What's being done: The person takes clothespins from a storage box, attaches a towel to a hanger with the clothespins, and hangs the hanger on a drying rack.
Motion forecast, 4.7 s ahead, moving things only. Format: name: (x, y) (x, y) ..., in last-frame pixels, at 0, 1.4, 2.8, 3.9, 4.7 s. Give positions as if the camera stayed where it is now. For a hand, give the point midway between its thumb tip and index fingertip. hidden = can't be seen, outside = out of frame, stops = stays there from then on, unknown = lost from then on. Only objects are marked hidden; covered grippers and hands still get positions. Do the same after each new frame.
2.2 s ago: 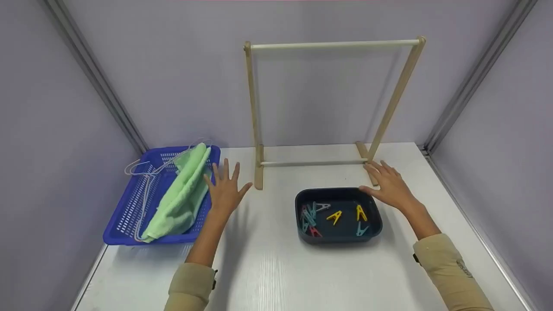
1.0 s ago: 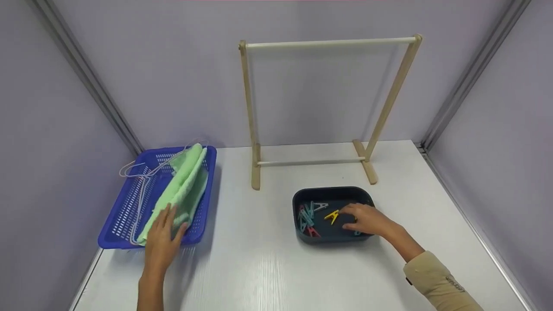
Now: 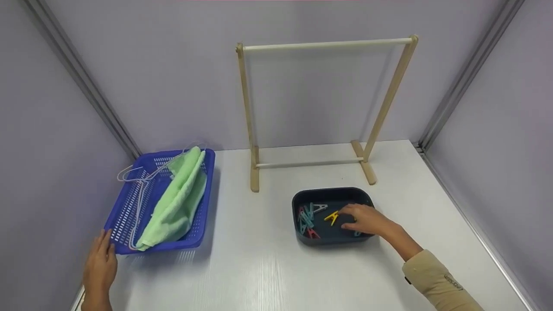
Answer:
left hand: (106, 237) (113, 230) (112, 219) (114, 219) (118, 211)
right hand: (340, 221) (330, 223) (321, 225) (308, 216) (302, 219)

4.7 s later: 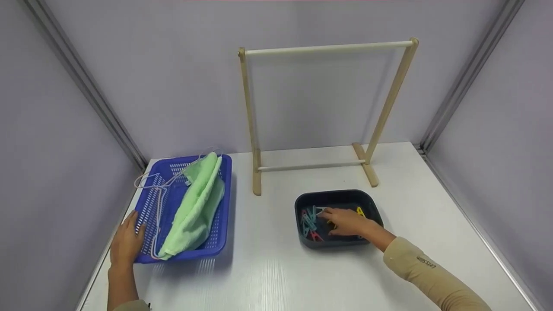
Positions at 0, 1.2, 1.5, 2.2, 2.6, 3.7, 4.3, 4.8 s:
blue plastic basket: (181, 208) (182, 208) (182, 208) (182, 208) (186, 209) (197, 209) stops
left hand: (137, 219) (135, 219) (135, 219) (134, 221) (139, 227) (147, 218) (153, 215) (154, 216)

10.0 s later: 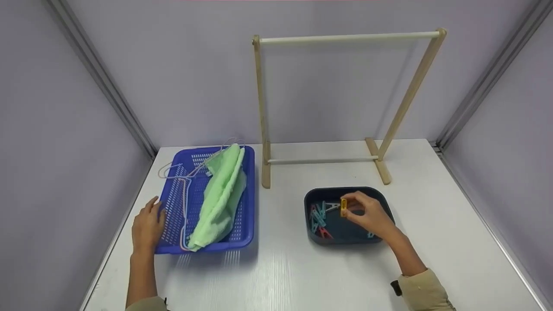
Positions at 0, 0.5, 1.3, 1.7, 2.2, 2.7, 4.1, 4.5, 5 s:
light blue wire hanger: (189, 179) (189, 179) (190, 179) (189, 179) (198, 168) (223, 167) (210, 171) stops
left hand: (160, 206) (173, 211) (182, 234) (183, 234) (188, 224) (204, 228) (180, 237) (179, 235) (181, 233)

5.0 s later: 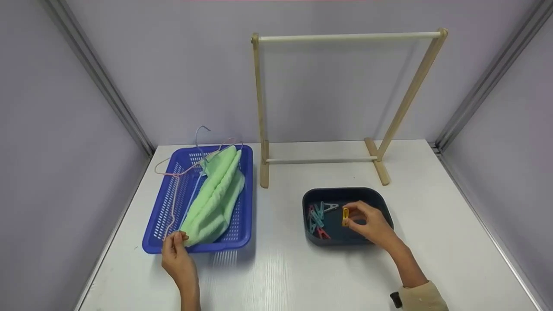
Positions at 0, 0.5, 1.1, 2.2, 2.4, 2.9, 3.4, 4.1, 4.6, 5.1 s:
yellow clothespin: (346, 216) (346, 216) (347, 215) (347, 217) (347, 217) (347, 216) (348, 216) (349, 216) (352, 215) (352, 206)
light blue wire hanger: (206, 168) (200, 164) (198, 158) (206, 149) (210, 147) (223, 147) (245, 150) (264, 158) (274, 163) (277, 165)
light green towel: (214, 199) (213, 198) (214, 195) (218, 192) (222, 192) (238, 192) (259, 194) (272, 198) (279, 204) (280, 207)
left hand: (178, 233) (172, 232) (170, 230) (164, 231) (166, 231) (172, 229) (190, 232) (202, 231) (208, 230) (208, 232)
right hand: (343, 216) (343, 216) (344, 215) (344, 216) (345, 217) (345, 216) (346, 217) (346, 217) (349, 215) (353, 206)

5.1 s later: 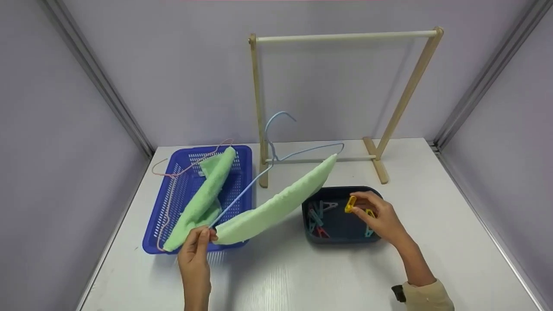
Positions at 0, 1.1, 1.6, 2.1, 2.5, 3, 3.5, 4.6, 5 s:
yellow clothespin: (351, 204) (353, 199) (353, 189) (344, 178) (343, 171) (345, 159) stops
light blue wire hanger: (276, 164) (280, 161) (276, 156) (272, 148) (268, 147) (266, 147) (265, 149) (270, 154) (273, 155)
left hand: (207, 231) (212, 228) (209, 220) (205, 210) (203, 206) (201, 206) (200, 209) (203, 213) (204, 213)
right hand: (351, 204) (356, 198) (356, 187) (347, 177) (347, 171) (349, 158) stops

